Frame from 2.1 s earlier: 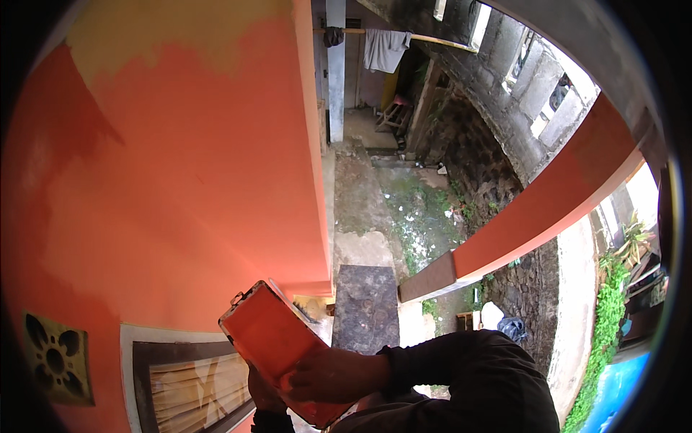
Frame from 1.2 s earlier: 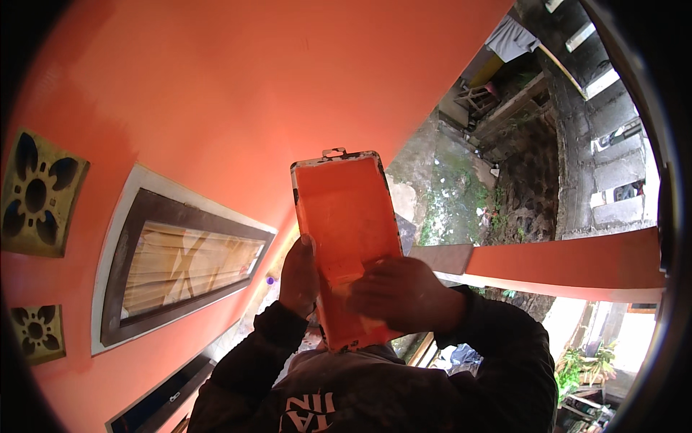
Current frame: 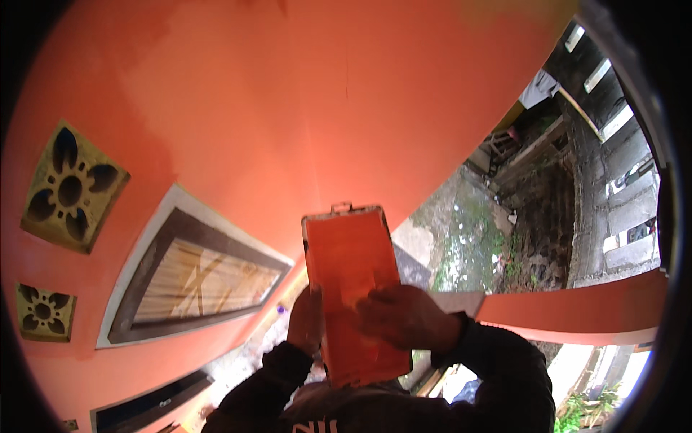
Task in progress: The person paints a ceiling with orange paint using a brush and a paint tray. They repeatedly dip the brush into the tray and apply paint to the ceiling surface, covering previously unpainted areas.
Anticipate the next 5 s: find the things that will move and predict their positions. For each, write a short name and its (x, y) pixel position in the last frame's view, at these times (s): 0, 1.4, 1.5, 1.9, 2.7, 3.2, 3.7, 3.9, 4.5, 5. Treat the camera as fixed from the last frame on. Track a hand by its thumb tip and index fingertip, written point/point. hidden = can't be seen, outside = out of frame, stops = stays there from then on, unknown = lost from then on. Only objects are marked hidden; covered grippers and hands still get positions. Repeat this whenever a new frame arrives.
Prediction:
orange paint tray: (356, 294) (358, 301) (360, 305) (357, 310) (343, 314) (340, 312) (344, 308) (339, 309) (324, 309) (317, 316)
paintbrush with red-tipped handle: (365, 301) (507, 22) outside outside hidden outside outside hidden hidden hidden
left hand: (318, 281)/(335, 283) (315, 284)/(329, 280) (321, 291)/(330, 289) (323, 299)/(331, 297) (312, 308)/(321, 305) (306, 309)/(316, 305) (306, 303)/(316, 297) (300, 303)/(312, 299) (287, 302)/(300, 298) (279, 307)/(293, 301)
right hand: (379, 322)/(367, 318) (538, 44)/(544, 37) (554, 5)/(555, 1) unknown

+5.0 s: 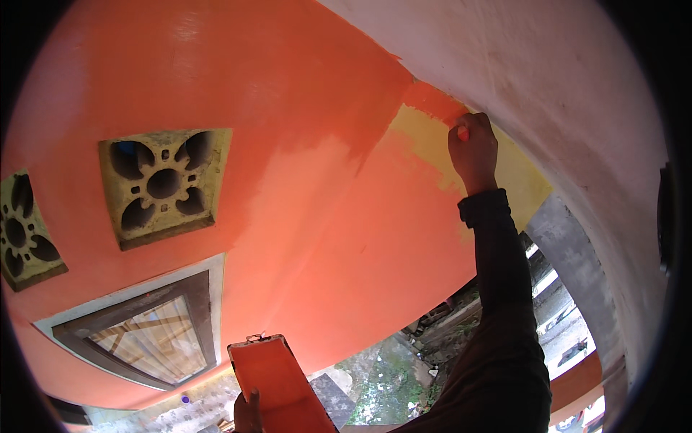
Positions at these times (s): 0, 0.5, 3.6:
paintbrush with red-tipped handle: (458, 122) (419, 107) (358, 316)
right hand: (458, 126)/(457, 122) (419, 110)/(417, 101) (369, 316)/(364, 306)

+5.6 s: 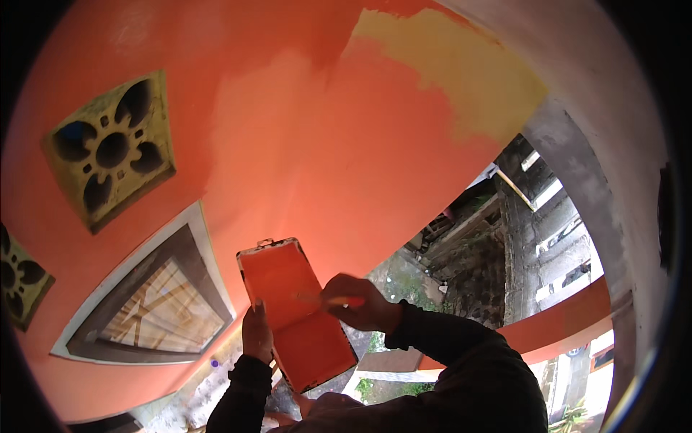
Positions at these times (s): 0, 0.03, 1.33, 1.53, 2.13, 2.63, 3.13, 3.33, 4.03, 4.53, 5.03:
orange paint tray: (296, 315) (298, 313) (319, 328) (316, 329) (321, 330) (318, 336) (319, 342) (318, 343) (321, 342) (324, 344) (329, 344)
paintbrush with red-tipped handle: (324, 300) (326, 304) (541, 110) (448, 66) (445, 33) (509, 77) (552, 120) (560, 130) (535, 113) (548, 118) (551, 126)
left hand: (256, 298)/(272, 296) (258, 297)/(273, 296) (285, 309)/(296, 314) (281, 312)/(292, 315) (287, 313)/(298, 321) (286, 318)/(296, 323) (288, 323)/(298, 328) (287, 323)/(298, 330) (292, 322)/(300, 330) (296, 325)/(301, 329) (302, 327)/(306, 327)
right hand: (326, 308)/(325, 301) (327, 310)/(327, 303) (532, 105)/(537, 101) (448, 81)/(439, 63) (449, 41)/(440, 25) (509, 82)/(505, 68) (551, 126)/(550, 112) (559, 136)/(557, 123) (536, 123)/(532, 107) (544, 133)/(540, 115) (548, 131)/(545, 120)

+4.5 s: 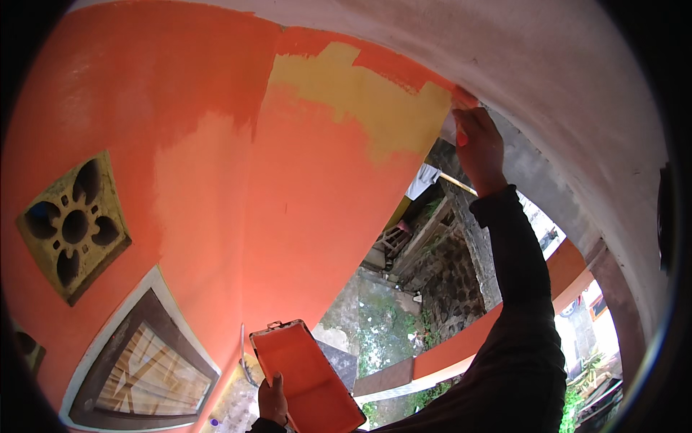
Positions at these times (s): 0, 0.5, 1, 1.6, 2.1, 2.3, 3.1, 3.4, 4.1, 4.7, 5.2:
orange paint tray: (307, 382) (312, 381) (313, 377) (317, 376) (313, 377) (315, 375) (315, 373) (319, 370) stops
paintbrush with red-tipped handle: (462, 115) (467, 122) (414, 177) (417, 176) (440, 119) (407, 198) (430, 145) (439, 135) (441, 135) (448, 139) (408, 177)
left hand: (275, 371)/(282, 374) (281, 372)/(285, 371) (283, 368)/(287, 372) (286, 368)/(290, 371) (284, 366)/(288, 370) (287, 365)/(291, 368) (288, 363)/(292, 366) (291, 361)/(295, 365) stops
right hand: (461, 130)/(453, 115) (465, 127)/(460, 118) (422, 182)/(416, 175) (416, 186)/(409, 178) (437, 143)/(431, 133) (414, 200)/(408, 192) (429, 164)/(423, 150) (439, 146)/(431, 131) (445, 142)/(437, 128) (445, 144)/(438, 130) (409, 182)/(409, 178)

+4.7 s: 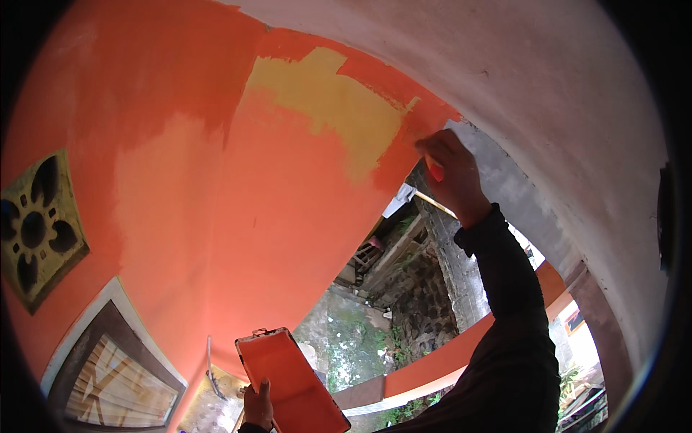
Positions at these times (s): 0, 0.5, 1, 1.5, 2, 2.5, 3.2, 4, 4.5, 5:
orange paint tray: (292, 388) (288, 390) (285, 385) (271, 383) (244, 393) (244, 396) (210, 411) (211, 427) outside (213, 432)
paintbrush with red-tipped handle: (430, 157) (384, 195) (342, 249) (320, 352) (357, 270) (351, 262) (353, 260) (356, 264) (359, 274) (283, 317)
left hand: (263, 378)/(266, 382) (260, 380)/(263, 382) (259, 375)/(259, 377) (244, 374)/(247, 374) (211, 383)/(218, 381) (209, 390)/(212, 385) (167, 404)/(178, 401) (172, 425)/(181, 417) outside/(175, 430) (181, 432)/(185, 425)
right hand: (427, 163)/(420, 147) (385, 202)/(385, 196) (345, 261)/(334, 254) (321, 349)/(320, 347) (359, 265)/(356, 263) (346, 251)/(341, 238) (351, 248)/(351, 253) (345, 252)/(344, 250) (356, 261)/(358, 254) (282, 321)/(285, 317)

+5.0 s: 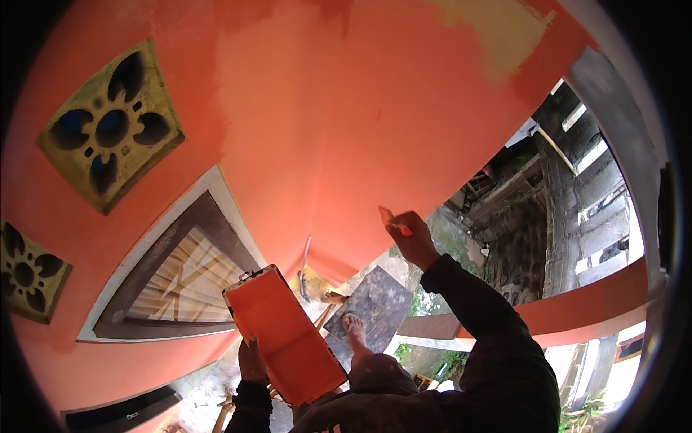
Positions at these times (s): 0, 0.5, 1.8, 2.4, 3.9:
orange paint tray: (284, 336) (310, 316) (339, 302) (339, 302) (332, 302)
paintbrush with red-tipped handle: (394, 223) (404, 84) (363, 319) (349, 228) (360, 244)
left hand: (251, 333)/(259, 324) (277, 318)/(285, 310) (298, 290)/(315, 290) (297, 289)/(314, 290) (284, 289)/(309, 277)
right hand: (391, 228)/(395, 223) (402, 95)/(399, 90) (380, 324)/(368, 323) (348, 247)/(343, 237) (366, 260)/(357, 255)

